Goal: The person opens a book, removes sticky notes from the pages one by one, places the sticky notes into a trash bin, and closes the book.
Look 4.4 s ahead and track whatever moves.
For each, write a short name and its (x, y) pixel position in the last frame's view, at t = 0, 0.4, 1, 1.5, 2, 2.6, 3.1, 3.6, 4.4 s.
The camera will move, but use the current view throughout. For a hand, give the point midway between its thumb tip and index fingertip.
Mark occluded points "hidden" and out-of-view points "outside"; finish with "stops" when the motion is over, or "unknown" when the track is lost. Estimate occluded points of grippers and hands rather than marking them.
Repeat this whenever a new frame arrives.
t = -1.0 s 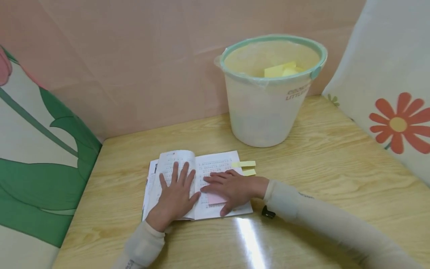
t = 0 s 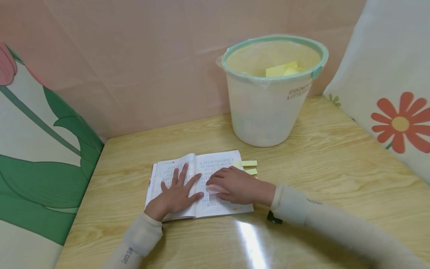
pink square sticky note: (217, 190) (217, 187) (215, 186) (215, 185) (216, 183) (220, 178) (226, 175) (229, 172) (236, 167)
right hand: (222, 190) (224, 188) (228, 188) (229, 185) (229, 184) (236, 177) (243, 172) (247, 169) (255, 163)

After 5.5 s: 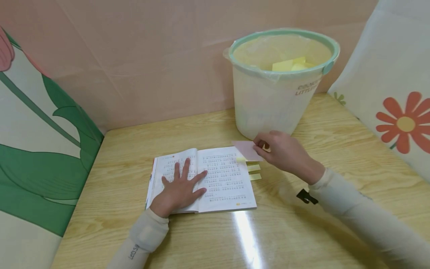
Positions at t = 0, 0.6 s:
pink square sticky note: (249, 151) (247, 122)
right hand: (266, 149) (270, 122)

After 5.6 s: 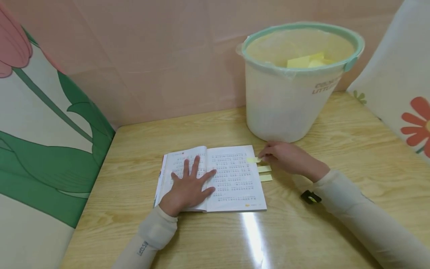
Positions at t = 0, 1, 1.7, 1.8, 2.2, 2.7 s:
yellow sticky tab: (256, 159) (256, 156) (256, 153) (259, 151) (263, 147) (262, 131)
right hand: (273, 160) (275, 153) (277, 152) (280, 150) (281, 146) (282, 133)

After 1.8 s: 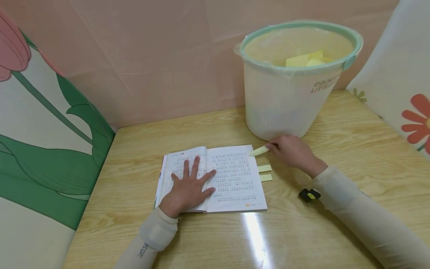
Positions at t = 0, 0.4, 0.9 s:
yellow sticky tab: (259, 151) (263, 147) (262, 131)
right hand: (280, 150) (281, 145) (281, 132)

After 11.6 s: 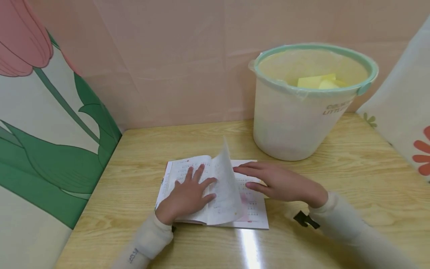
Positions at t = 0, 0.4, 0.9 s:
left hand: (226, 185) (212, 166) (198, 174)
right hand: (250, 179) (229, 188) (235, 201)

